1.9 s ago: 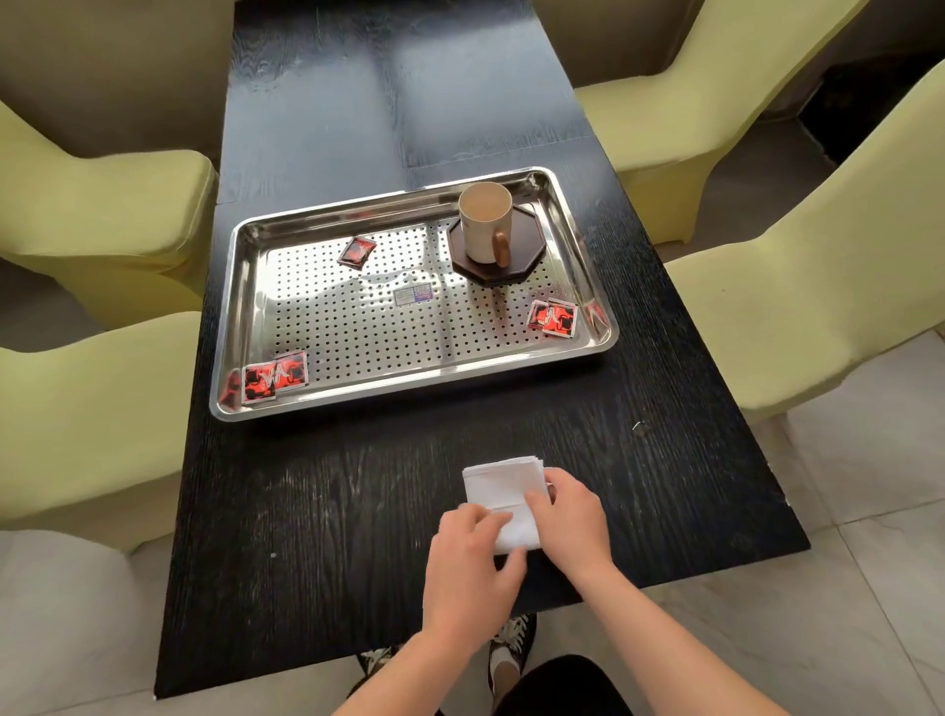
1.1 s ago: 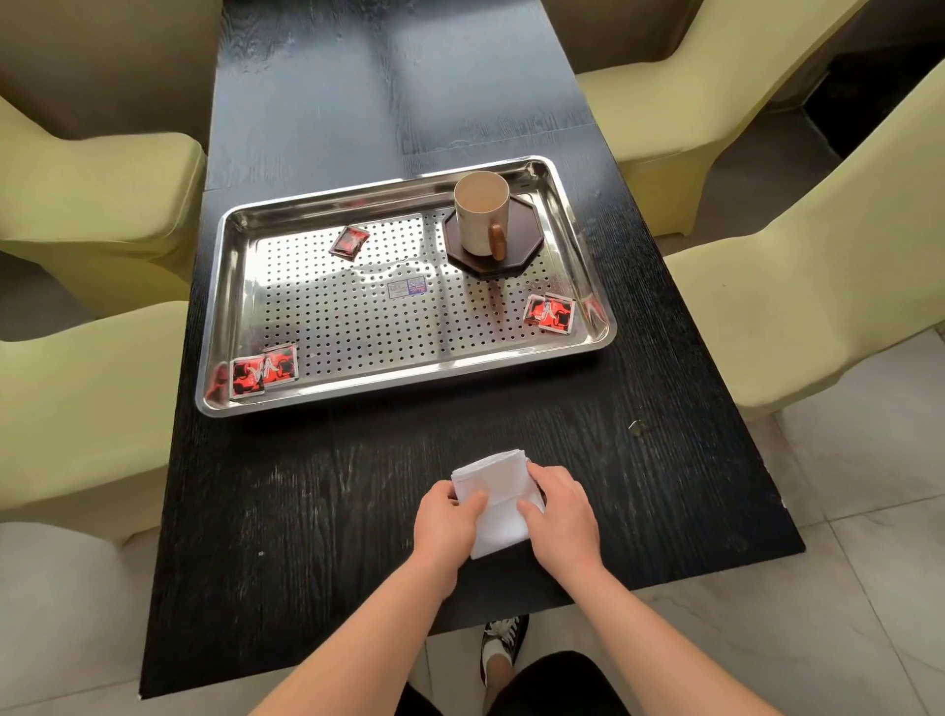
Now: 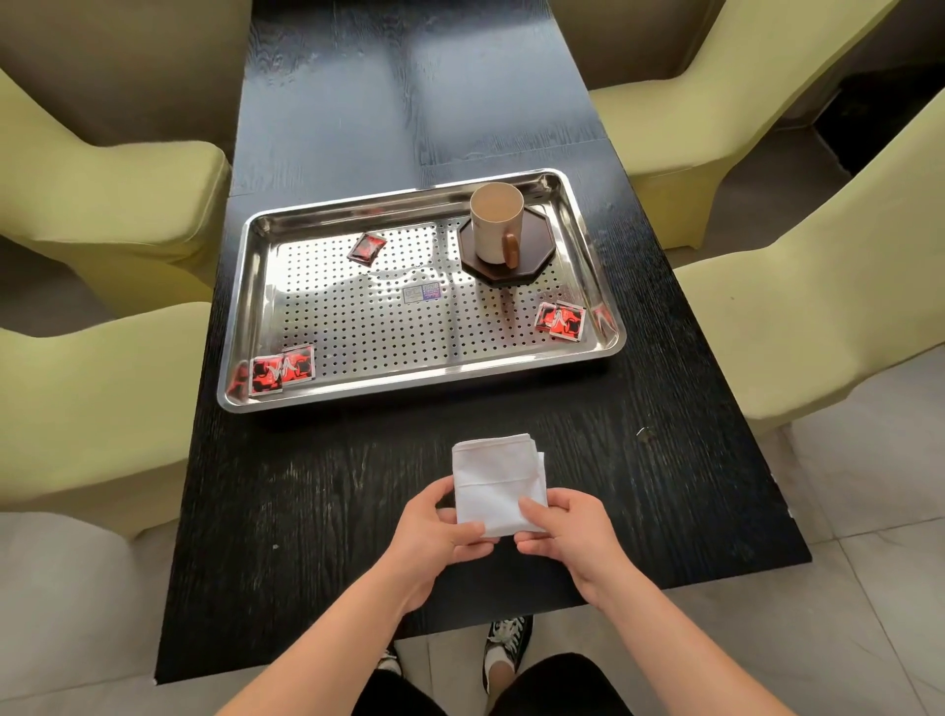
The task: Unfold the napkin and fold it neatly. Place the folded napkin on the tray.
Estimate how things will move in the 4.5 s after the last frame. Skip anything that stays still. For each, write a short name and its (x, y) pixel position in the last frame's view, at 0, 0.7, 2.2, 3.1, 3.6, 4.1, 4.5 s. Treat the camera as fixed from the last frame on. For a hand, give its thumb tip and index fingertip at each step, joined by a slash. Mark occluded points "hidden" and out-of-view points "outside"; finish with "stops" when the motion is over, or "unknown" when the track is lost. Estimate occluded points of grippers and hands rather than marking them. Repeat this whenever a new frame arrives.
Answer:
white folded napkin: (498, 484) (440, 462) (309, 273) (294, 256) stops
red and black sugar packet: (567, 320) (567, 320) (567, 320) (567, 320) (567, 320) (567, 309) (520, 320)
left hand: (487, 530)/(468, 479) (416, 491)/(409, 465) (284, 385)/(230, 344) (286, 390)/(224, 343) (285, 390)/(235, 350) (289, 379)/(276, 349) (329, 372)/(313, 348)
right hand: (521, 499)/(518, 497) (470, 481)/(468, 465) (327, 286)/(330, 284) (311, 271)/(313, 272) (349, 314)/(346, 307) (513, 326)/(521, 302) (514, 331)/(530, 308)

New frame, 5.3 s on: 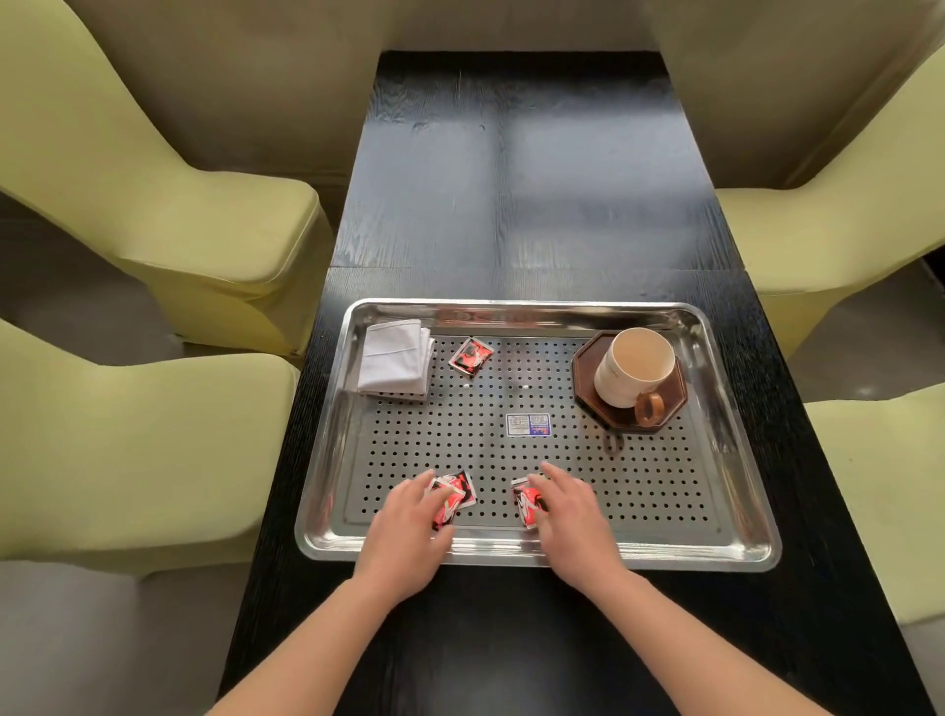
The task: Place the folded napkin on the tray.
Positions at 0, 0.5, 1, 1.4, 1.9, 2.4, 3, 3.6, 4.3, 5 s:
red and black sugar packet: (471, 356) (471, 356) (471, 356) (468, 352) (479, 419) (468, 464) stops
red and black sugar packet: (523, 495) (484, 500) (500, 511) (500, 511) (500, 511) hidden hidden hidden hidden hidden
red and black sugar packet: (533, 505) (491, 508) stops
left hand: (452, 522)/(448, 480) (468, 526)/(466, 497) (424, 524)/(419, 494) (421, 523)/(422, 497) (419, 526)/(419, 502) (420, 524)/(420, 500) (406, 462)/(399, 433) (425, 409)/(409, 367) (430, 413)/(418, 369) (428, 401)/(411, 357)
right hand: (535, 506)/(528, 471) (500, 513)/(493, 489) (502, 418)/(494, 394) (455, 381)/(453, 357) (484, 445)/(463, 434) (478, 457)/(458, 434) (440, 393)/(430, 368) (412, 370)/(411, 340) (428, 361)/(435, 351) (414, 353)/(410, 313)

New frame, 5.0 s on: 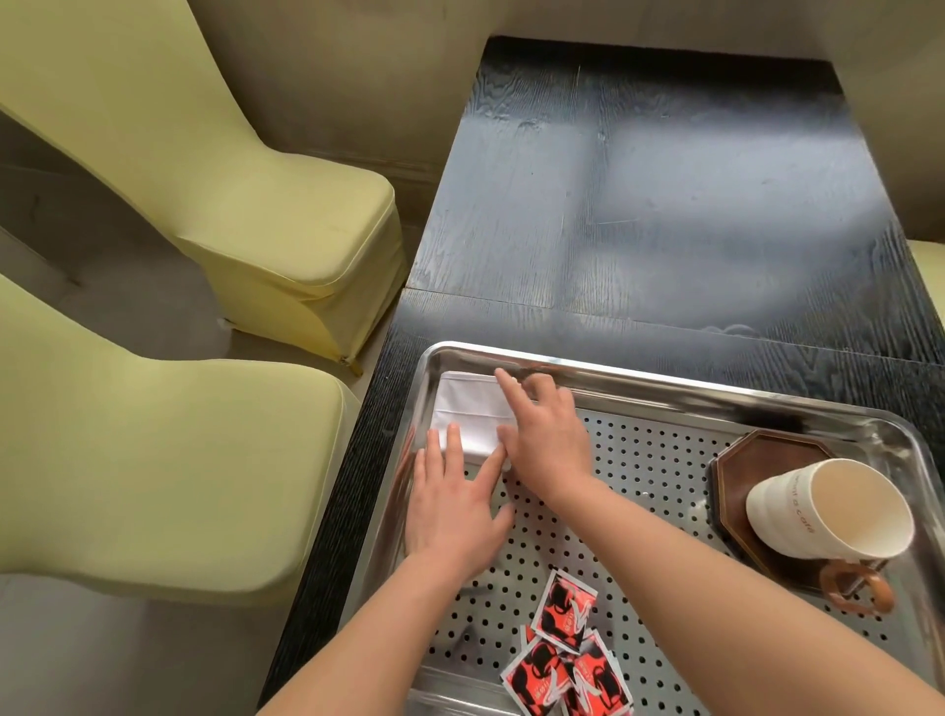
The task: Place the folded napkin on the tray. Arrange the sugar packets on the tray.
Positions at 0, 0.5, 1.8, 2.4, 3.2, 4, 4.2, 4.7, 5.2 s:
cream mug with wooden handle: (827, 512) (827, 512) (827, 512) (827, 512) (827, 512) (867, 501) stops
left hand: (515, 494)/(500, 430) (509, 490)/(499, 429) (516, 502)/(511, 440) (514, 539)/(495, 479) (744, 570)/(713, 506) (761, 552)/(823, 531) (759, 552)/(801, 537) (758, 552)/(780, 535) (768, 556)/(802, 534)
right hand: (503, 423)/(505, 370) (502, 424)/(509, 406) (539, 436)/(519, 430) (583, 475)/(574, 449) (864, 575)/(925, 590) (880, 553)/(888, 595) (877, 551)/(885, 593) (935, 609)/(896, 603) (879, 603)/(877, 574)

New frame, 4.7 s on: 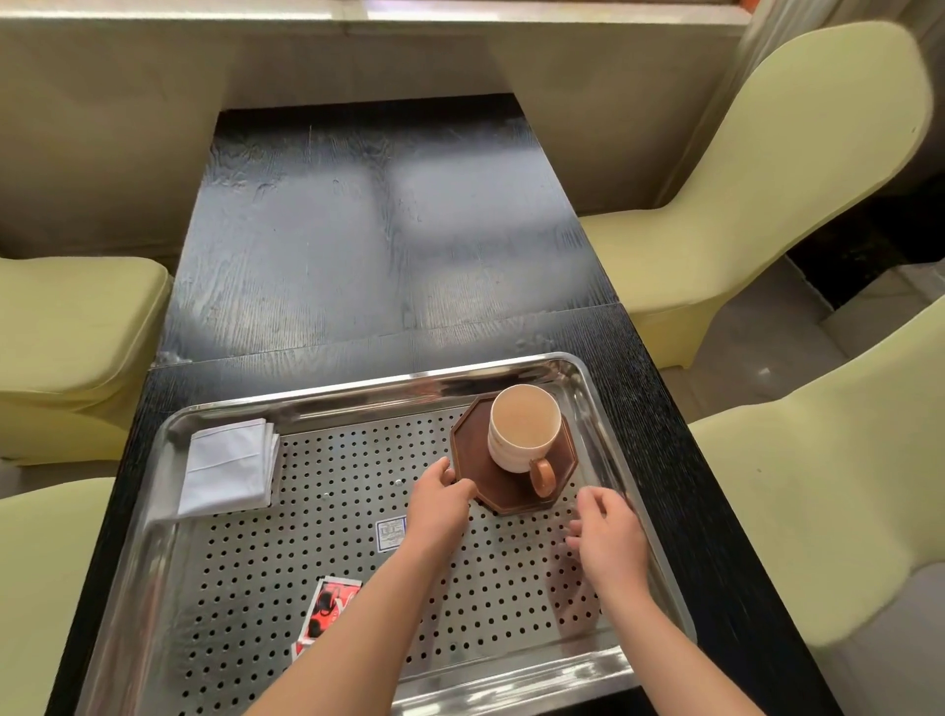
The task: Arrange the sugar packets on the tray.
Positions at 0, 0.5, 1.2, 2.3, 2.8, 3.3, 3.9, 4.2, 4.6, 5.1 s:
left hand: (469, 495)/(467, 476) (476, 495)/(478, 469) (483, 492)/(488, 457) (493, 491)/(495, 450) (494, 490)/(485, 450) (491, 494)/(497, 454) (471, 494)/(449, 453) (311, 565)/(311, 516) (298, 615)/(290, 573) (335, 600)/(328, 560)
right hand: (583, 487)/(572, 493) (564, 498)/(570, 476) (574, 488)/(580, 459) (535, 490)/(560, 452) (549, 475)/(551, 465) (560, 504)/(573, 472) (561, 520)/(569, 486) (487, 571)/(483, 548) (343, 648)/(369, 605) (352, 645)/(372, 607)

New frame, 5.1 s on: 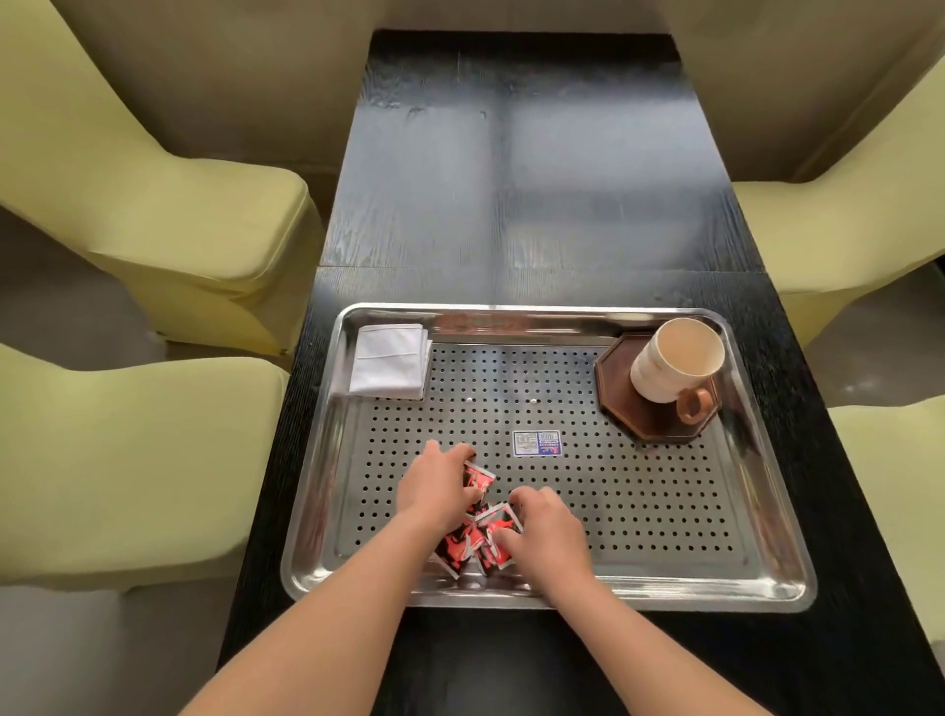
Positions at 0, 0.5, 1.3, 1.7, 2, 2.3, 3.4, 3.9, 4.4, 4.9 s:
red and black sugar packet: (472, 484) (426, 509) (440, 531) (437, 526) (429, 527) (424, 530) (414, 534) (412, 535) (418, 537) (421, 538)
red and black sugar packet: (461, 543) (461, 543) (470, 532) (471, 529) (465, 529) (473, 521) (460, 528) (455, 536) stops
red and black sugar packet: hidden (494, 526) (500, 541) (503, 548) stops
red and black sugar packet: (501, 533) (510, 534) (510, 548) (528, 552) (543, 554) (543, 554) (543, 554) (543, 554) (536, 547) (543, 542)
left hand: (479, 485)/(472, 453) (417, 509)/(420, 472) (458, 541)/(457, 484) (457, 553)/(462, 509) (443, 553)/(450, 512) (441, 550)/(445, 510) (417, 548)/(407, 488) (412, 542)/(399, 486) (432, 539)/(424, 487) (453, 556)/(436, 496)
right hand: (492, 524)/(507, 499) (485, 534)/(492, 483) (491, 557)/(498, 517) (485, 510)/(466, 473) (474, 533)/(464, 489) (486, 529)/(492, 503) (467, 522)/(474, 511) (456, 529)/(462, 499) (540, 510)/(550, 492) (526, 539)/(529, 494)

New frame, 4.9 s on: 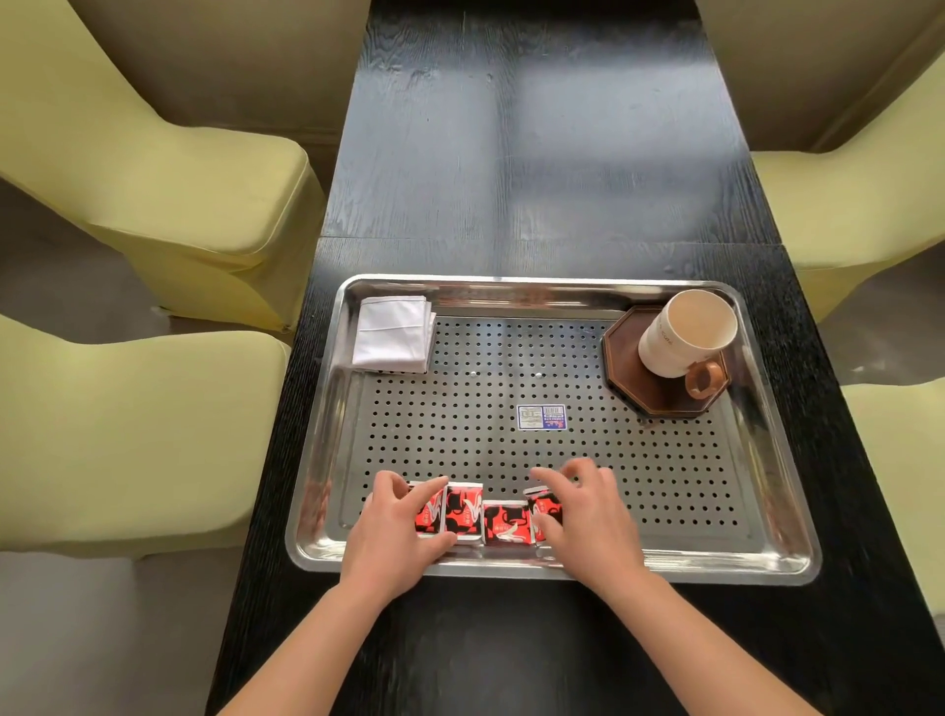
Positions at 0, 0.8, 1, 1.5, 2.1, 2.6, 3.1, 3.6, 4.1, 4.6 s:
red and black sugar packet: (548, 512) hidden hidden hidden (564, 519) (564, 524) (512, 516) (503, 517) stops
left hand: (457, 527)/(440, 468) (459, 526)/(448, 475) (459, 528)/(441, 466) (442, 528)/(426, 471) (430, 520)/(420, 468) (422, 517)/(416, 469) (421, 516)/(417, 469) (424, 518)/(422, 469) (432, 515)/(442, 472) (440, 511)/(440, 470)
right hand: (530, 511)/(533, 467) (497, 494)/(535, 511) (505, 500)/(522, 479) (504, 510)/(517, 475) (553, 519)/(559, 482) (564, 515)/(574, 496) (527, 495)/(531, 487) (508, 497)/(515, 474) (500, 497)/(506, 478) (503, 494)/(507, 482)

